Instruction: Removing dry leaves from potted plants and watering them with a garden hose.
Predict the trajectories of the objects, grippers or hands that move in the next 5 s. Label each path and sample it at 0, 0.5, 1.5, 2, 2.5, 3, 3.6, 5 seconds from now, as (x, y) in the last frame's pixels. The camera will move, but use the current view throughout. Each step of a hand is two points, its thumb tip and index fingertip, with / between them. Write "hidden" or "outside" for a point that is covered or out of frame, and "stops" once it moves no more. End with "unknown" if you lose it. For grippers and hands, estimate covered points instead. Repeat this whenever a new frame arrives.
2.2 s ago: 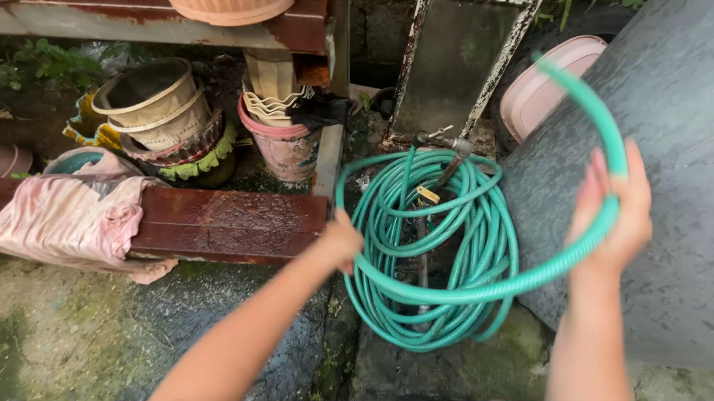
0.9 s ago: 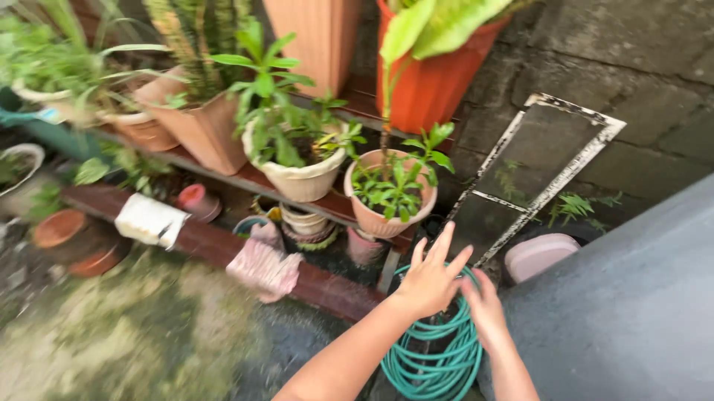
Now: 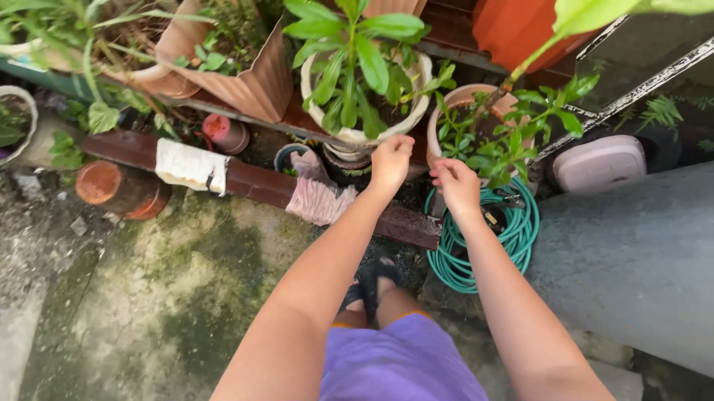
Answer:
left hand: (407, 143)/(410, 140) (398, 120)/(392, 116) (388, 131)/(385, 132) (383, 133)/(383, 133) (368, 121)/(376, 128) (375, 111)/(380, 112) (376, 105)/(386, 104) (383, 117)/(386, 118)
right hand: (440, 166)/(435, 163) (417, 121)/(411, 118) (403, 128)/(404, 127) (413, 127)/(409, 128) (418, 131)/(410, 125) (401, 118)/(404, 117) (402, 112)/(401, 108) (404, 119)/(405, 114)

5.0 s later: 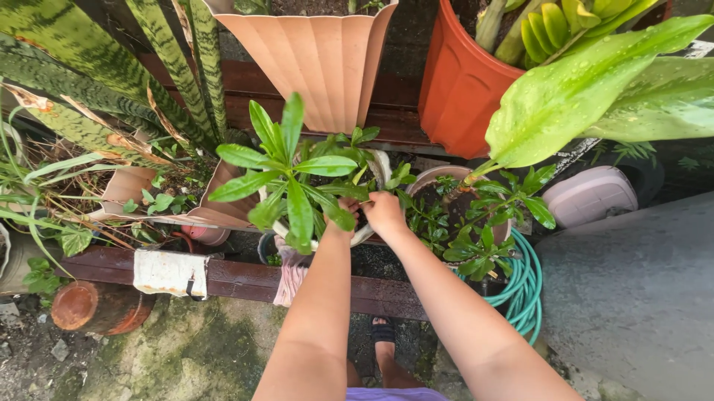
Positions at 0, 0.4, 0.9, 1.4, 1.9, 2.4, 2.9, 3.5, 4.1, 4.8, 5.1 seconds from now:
left hand: (349, 196)/(352, 196) (345, 189)/(353, 194) (355, 188)/(362, 185) (391, 218)/(407, 221) (237, 283)/(253, 279) (129, 308)/(148, 306) (158, 261)/(169, 268) (171, 251)/(179, 254) (106, 258)/(112, 266) (98, 224)/(105, 208) (87, 221)/(100, 209)
right hand: (364, 203)/(366, 198) (363, 203)/(358, 199) (365, 205)/(362, 202) (403, 228)/(404, 222) (213, 333)/(202, 318) (71, 365)/(57, 360) (116, 305)/(106, 293) (117, 280)/(109, 271) (103, 259)/(103, 253) (139, 189)/(145, 189) (158, 188)/(166, 188)

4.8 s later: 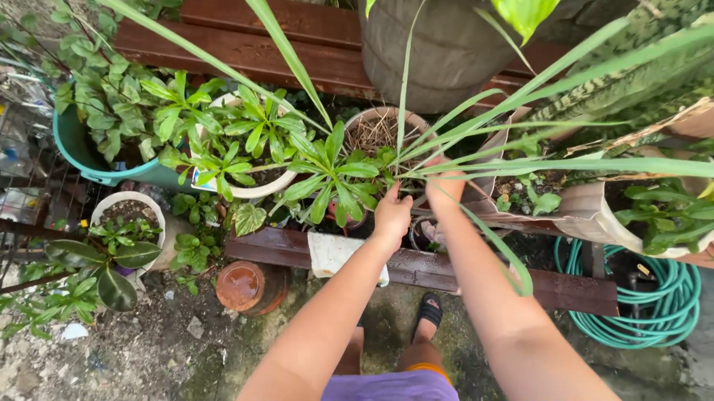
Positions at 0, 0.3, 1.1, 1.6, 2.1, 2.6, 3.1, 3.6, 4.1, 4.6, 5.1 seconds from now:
bunch of dry leaves: hidden hidden hidden hidden hidden hidden hidden (412, 236) (391, 229) (381, 242) (394, 232)
left hand: (411, 198)/(399, 181) (405, 195)/(396, 181) (403, 223)/(404, 235) (397, 218)/(401, 229) (396, 217)/(400, 228) (395, 199)/(398, 210) (393, 198)/(396, 206) (406, 217)/(414, 228) (402, 226)/(403, 224) (367, 216)/(370, 229) (386, 209)/(387, 221)
right hand: (429, 163)/(431, 163) (444, 165)/(447, 164) (430, 186)/(428, 185) (420, 168)/(424, 164) (450, 200)/(444, 190) (409, 170)/(411, 165) (412, 154)/(413, 155) (456, 227)/(455, 227) (397, 258)/(394, 239) (402, 158)/(405, 138) (406, 157)/(406, 142)

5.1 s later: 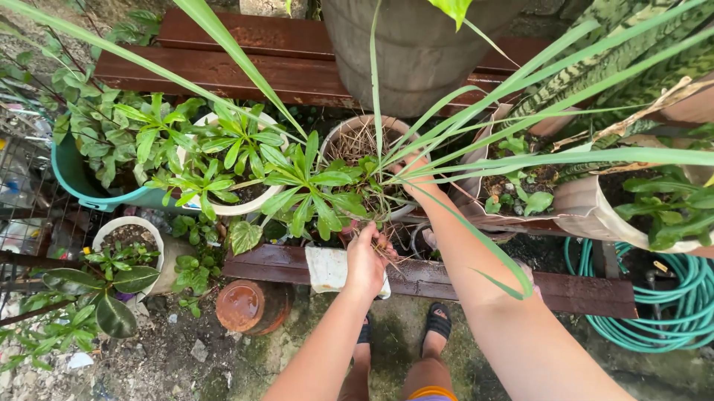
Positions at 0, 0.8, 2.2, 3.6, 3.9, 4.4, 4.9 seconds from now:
bunch of dry leaves: (382, 247) (391, 251) (410, 250) (103, 296) (334, 229) (335, 222) (337, 208)
left hand: (372, 224)/(373, 236) (381, 227)/(383, 239) (399, 253)/(400, 260) (138, 288)/(121, 258) (345, 235)/(347, 236) (341, 232)/(343, 224) (345, 210)/(346, 208)
right hand: (394, 167)/(394, 153) (404, 162)/(396, 138) (439, 251)/(441, 248) (403, 276)/(414, 267) (415, 191)/(414, 194) (385, 142)/(385, 143) (381, 162)/(364, 153)

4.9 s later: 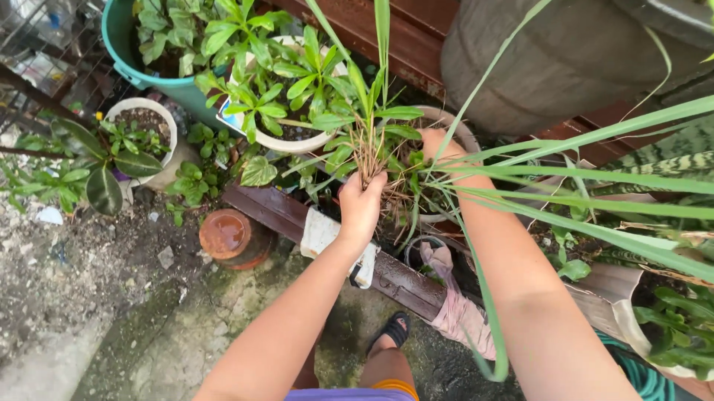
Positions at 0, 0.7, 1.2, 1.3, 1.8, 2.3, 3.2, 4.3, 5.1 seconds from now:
bunch of dry leaves: (374, 169) (373, 172) (369, 174) (368, 174) (364, 177) (370, 178) (365, 181) (335, 234) (302, 207)
left hand: (380, 175)/(381, 174) (380, 177)/(383, 174) (376, 182)/(379, 182) (375, 182)/(378, 182) (373, 185)/(376, 186) (378, 186)/(380, 186) (372, 193)/(376, 192) (340, 227)/(344, 227) (299, 204)/(304, 196)
right hand: (424, 151)/(411, 135) (437, 125)/(434, 119) (411, 123)/(409, 113) (403, 137)/(398, 114) (410, 141)/(410, 137) (448, 132)/(453, 128) (431, 134)/(422, 137) (403, 273)/(401, 267) (376, 240)/(365, 219)

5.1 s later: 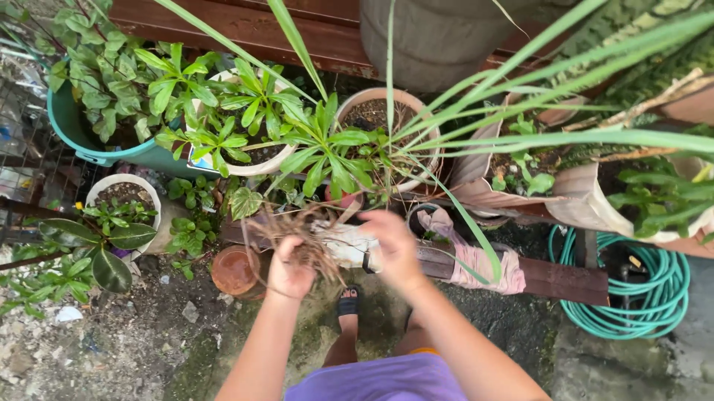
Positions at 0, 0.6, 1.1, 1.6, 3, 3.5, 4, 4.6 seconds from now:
bunch of dry leaves: (301, 239) (389, 222) (389, 221) (392, 215) (312, 280) (324, 267) (336, 262) (335, 266)
left hand: (297, 238)/(299, 229) (388, 220)/(386, 207) (384, 217)/(383, 206) (386, 203)/(382, 188) (321, 283)/(313, 261) (338, 266)/(343, 252) (338, 259)/(336, 243) (339, 264)/(340, 250)
right hand: (377, 247)/(360, 232) (399, 141)/(381, 130) (408, 125)/(402, 123) (466, 139)/(467, 129) (498, 305)/(500, 288) (352, 272)/(350, 239) (443, 161)/(444, 169) (474, 237)/(466, 238)

